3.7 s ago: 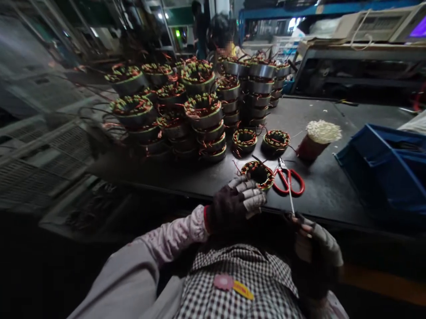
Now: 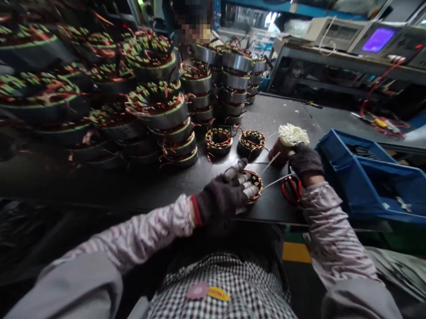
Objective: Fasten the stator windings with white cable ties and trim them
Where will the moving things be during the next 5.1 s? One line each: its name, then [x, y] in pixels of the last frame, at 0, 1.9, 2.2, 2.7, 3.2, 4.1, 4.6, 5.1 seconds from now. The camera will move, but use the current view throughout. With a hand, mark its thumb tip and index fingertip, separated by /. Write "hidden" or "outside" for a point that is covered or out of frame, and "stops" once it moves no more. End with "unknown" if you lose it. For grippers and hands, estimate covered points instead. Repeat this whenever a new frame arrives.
copper-wound stator: [248, 187] [245, 189] [243, 191] [240, 187] [237, 186] [237, 186] [240, 188] [242, 187]
white cable tie: [277, 181] [270, 170] [270, 172] [271, 172] [270, 171] [271, 172] [271, 174] [277, 179]
white cable tie: hidden [248, 220] [245, 210] [246, 201] [246, 202] [248, 197] [248, 206] [268, 191]
left hand: [251, 207]/[259, 194] [237, 196]/[243, 181] [241, 197]/[244, 196] [243, 202]/[248, 198] [246, 201]/[249, 198] [247, 203]/[249, 200] [246, 205]/[246, 202] [250, 204]/[250, 199]
right hand: [284, 152]/[285, 150] [253, 251]/[250, 241] [250, 215]/[246, 212] [246, 205]/[244, 203] [248, 206]/[247, 203] [249, 205]/[242, 201] [250, 192]/[247, 195] [293, 196]/[293, 196]

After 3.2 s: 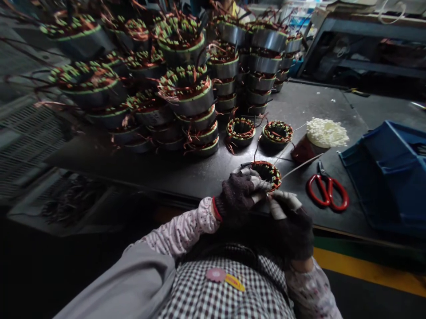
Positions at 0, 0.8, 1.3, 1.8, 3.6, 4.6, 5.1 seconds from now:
copper-wound stator: [264, 177] [264, 177] [266, 180] [268, 179] [287, 185] [297, 117] [290, 122]
copper-wound stator: [240, 131] [240, 131] [240, 131] [240, 131] [240, 131] [240, 131] [246, 160]
red-handled scissors: [326, 188] [326, 188] [326, 188] [320, 190] [312, 224] [315, 188] [325, 192]
white cable tie: [300, 166] [301, 166] [301, 168] [308, 175] hidden hidden hidden
white cable tie: [268, 196] [272, 191] [272, 200] [295, 187] hidden hidden hidden
left hand: [269, 194]/[272, 192] [270, 197]/[272, 194] [268, 198]/[268, 195] [272, 198]/[272, 193] [268, 198]/[271, 180] [293, 134]/[287, 126] [252, 176]/[252, 165]
right hand: [271, 200]/[269, 197] [273, 199]/[266, 194] [276, 186]/[271, 188] [321, 196]/[322, 196] [317, 214]/[307, 211] [315, 185]/[308, 181] [290, 182]/[295, 170]

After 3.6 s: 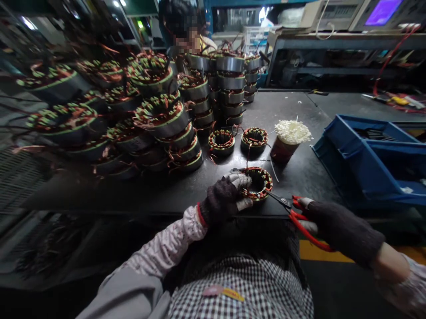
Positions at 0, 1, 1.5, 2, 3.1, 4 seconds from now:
copper-wound stator: [256, 183] [264, 122] [258, 127] stops
copper-wound stator: [222, 142] [222, 142] [229, 167] [232, 170] [241, 177] [241, 178]
red-handled scissors: [298, 215] [297, 178] [299, 181] stops
left hand: [252, 199]/[251, 181] [267, 136]/[261, 130] [237, 181]/[236, 170] unknown
right hand: [300, 205]/[293, 204] [294, 178]/[289, 175] [271, 180]/[274, 168] [268, 161]/[271, 162] [270, 228]/[265, 227] [265, 226]/[259, 216]

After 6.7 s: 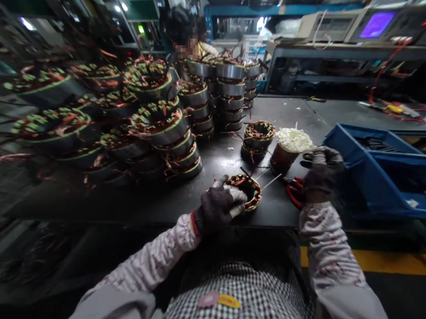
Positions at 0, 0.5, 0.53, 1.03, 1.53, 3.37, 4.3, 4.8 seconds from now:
copper-wound stator: [244, 192] [245, 187] [246, 187] [245, 188] [245, 186] hidden [249, 183] [249, 185]
white cable tie: [271, 183] [271, 172] [271, 171] [270, 173] [272, 173] hidden hidden [264, 157]
white cable tie: hidden [257, 221] [255, 219] [250, 205] [250, 204] hidden [278, 173] [281, 170]
left hand: [244, 204]/[248, 202] [242, 197]/[245, 184] [242, 196]/[244, 184] [247, 199]/[245, 203] [246, 200]/[246, 200] unknown
right hand: [315, 144]/[312, 149] [269, 255]/[259, 245] [269, 255]/[259, 245] [254, 213]/[253, 210] [254, 209]/[251, 203] [298, 152]/[302, 155] unknown

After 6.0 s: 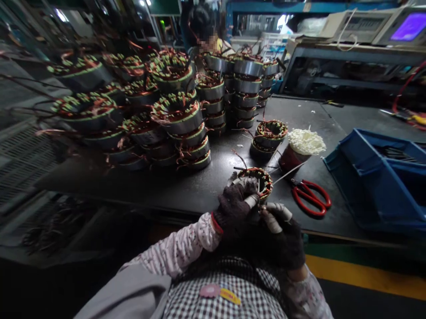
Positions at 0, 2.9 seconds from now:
red-handled scissors: [308, 195] [296, 205]
white cable tie: [259, 189] [278, 194]
left hand: [256, 193]/[258, 188] [247, 204]/[247, 188]
right hand: [264, 210]/[262, 207] [287, 206]/[285, 203]

